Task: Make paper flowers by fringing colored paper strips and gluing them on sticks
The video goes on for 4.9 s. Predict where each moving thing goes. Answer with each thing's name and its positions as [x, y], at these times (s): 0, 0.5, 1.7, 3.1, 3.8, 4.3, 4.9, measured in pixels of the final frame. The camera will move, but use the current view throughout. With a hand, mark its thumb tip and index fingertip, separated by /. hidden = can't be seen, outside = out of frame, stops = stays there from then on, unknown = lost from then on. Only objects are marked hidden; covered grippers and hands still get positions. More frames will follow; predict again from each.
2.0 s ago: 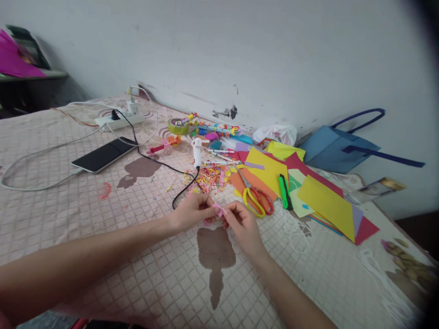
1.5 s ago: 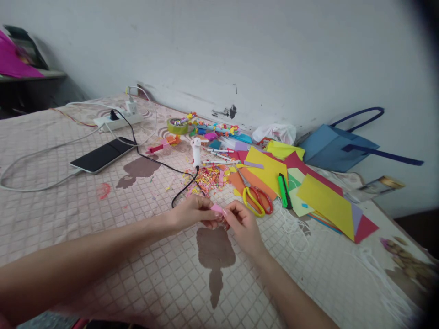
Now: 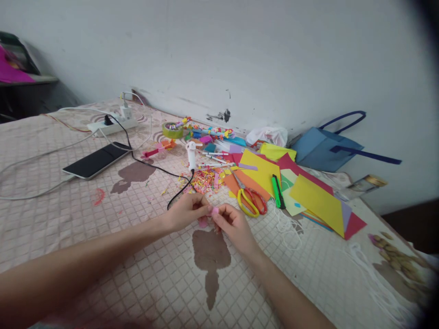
small pink paper piece: [214, 211] [212, 210] [211, 211] [211, 199] [214, 216] stops
scissors with yellow and red handles: [246, 195] [246, 195] [246, 195] [255, 197] [237, 203] stops
left hand: [216, 208]/[208, 214] [216, 215]/[207, 222] [215, 209]/[206, 213] [210, 196]/[203, 203] [219, 212]/[210, 216] [218, 213]/[211, 218] [215, 215]/[208, 220]
right hand: [215, 212]/[215, 219] [217, 210]/[218, 219] [218, 207]/[219, 218] [239, 195]/[241, 200] [218, 208]/[224, 211] stops

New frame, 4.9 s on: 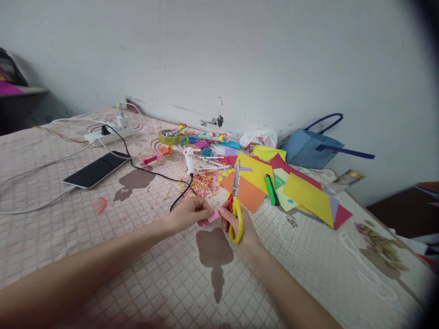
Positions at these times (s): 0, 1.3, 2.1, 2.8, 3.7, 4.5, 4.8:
small pink paper piece: [214, 217] [213, 208] [213, 187] [214, 207] [213, 181] [212, 177] [212, 177]
scissors with yellow and red handles: [235, 204] [236, 204] [235, 200] [240, 202] [232, 210] [226, 214] [227, 213]
left hand: [217, 214]/[211, 219] [216, 207]/[207, 213] [216, 185]/[209, 191] [218, 203]/[210, 206] [215, 180]/[209, 185] [214, 175]/[209, 180] [214, 174]/[210, 179]
right hand: [219, 208]/[223, 211] [219, 209]/[223, 210] [229, 199]/[224, 205] [224, 206]/[227, 208] [224, 210]/[223, 218] [216, 216]/[222, 227] [217, 215]/[224, 224]

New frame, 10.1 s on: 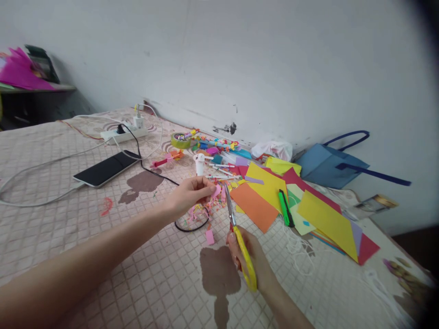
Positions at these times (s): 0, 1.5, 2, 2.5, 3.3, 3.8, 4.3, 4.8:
right hand: [226, 234]/[231, 246] [224, 234]/[233, 248] [224, 235]/[233, 248] [224, 234]/[232, 248] [234, 227]/[229, 240] [227, 234]/[231, 247] [225, 235]/[235, 247] [222, 236]/[234, 246]

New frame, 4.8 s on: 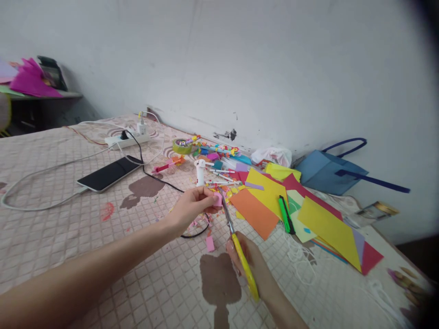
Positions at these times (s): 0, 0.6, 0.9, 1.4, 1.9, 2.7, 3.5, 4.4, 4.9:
small pink paper piece: [218, 200] [227, 213] [229, 226] [231, 240] [233, 234] [221, 202] [219, 199] stops
scissors with yellow and red handles: [235, 240] [249, 236] [255, 231] [254, 232] [254, 230] [239, 241] [235, 242] stops
left hand: [222, 197]/[215, 201] [228, 214]/[224, 216] [233, 225]/[226, 226] [231, 232]/[237, 227] [236, 238]/[229, 239] [223, 201]/[218, 206] [221, 198]/[216, 204] stops
right hand: [223, 243]/[234, 253] [239, 231]/[235, 244] [237, 232]/[239, 237] [235, 236]/[238, 236] [236, 232]/[239, 235] [229, 240]/[230, 251] [225, 243]/[230, 254] [223, 244]/[232, 255] [224, 244]/[233, 256]

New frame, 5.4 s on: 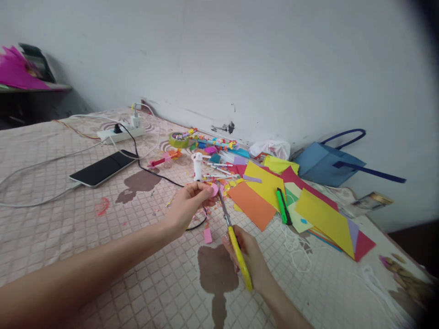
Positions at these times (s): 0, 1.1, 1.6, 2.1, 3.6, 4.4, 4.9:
right hand: [220, 236]/[231, 248] [225, 234]/[228, 248] [221, 235]/[232, 249] [222, 235]/[232, 249] [221, 233]/[232, 246] [219, 235]/[231, 247] [230, 228]/[230, 243]

